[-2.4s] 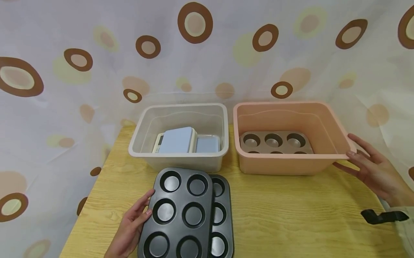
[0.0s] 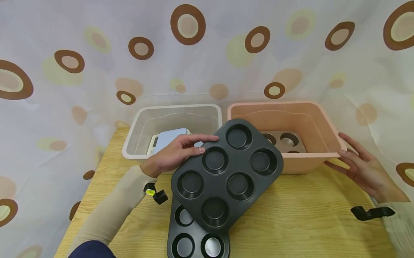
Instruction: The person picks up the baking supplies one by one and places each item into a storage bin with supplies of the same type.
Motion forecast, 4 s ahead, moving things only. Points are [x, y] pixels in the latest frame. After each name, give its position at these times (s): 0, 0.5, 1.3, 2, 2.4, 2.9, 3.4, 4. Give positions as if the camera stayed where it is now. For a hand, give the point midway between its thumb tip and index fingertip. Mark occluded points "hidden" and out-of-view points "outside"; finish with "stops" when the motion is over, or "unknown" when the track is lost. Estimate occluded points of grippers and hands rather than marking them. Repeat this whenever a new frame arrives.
dark gray six-cup muffin pan: [227, 173] [237, 157] [256, 128] [273, 115] [281, 111] [277, 122] [279, 130] [268, 146]
left hand: [217, 144] [227, 127] [250, 99] [272, 85] [279, 83] [283, 97] [285, 106] [285, 115]

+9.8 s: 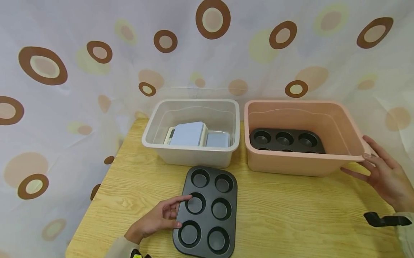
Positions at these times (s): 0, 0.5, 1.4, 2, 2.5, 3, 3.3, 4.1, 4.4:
dark gray six-cup muffin pan: [208, 206] [208, 207] [207, 206] [208, 202] [214, 190] [224, 176] [234, 165] [267, 148] [279, 143]
left hand: [193, 208] [191, 205] [185, 200] [187, 192] [191, 177] [201, 163] [211, 151] [243, 128] [253, 120]

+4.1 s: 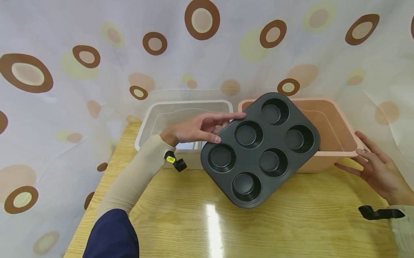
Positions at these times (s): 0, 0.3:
dark gray six-cup muffin pan: [261, 148] [273, 143]
left hand: [237, 129] [247, 120]

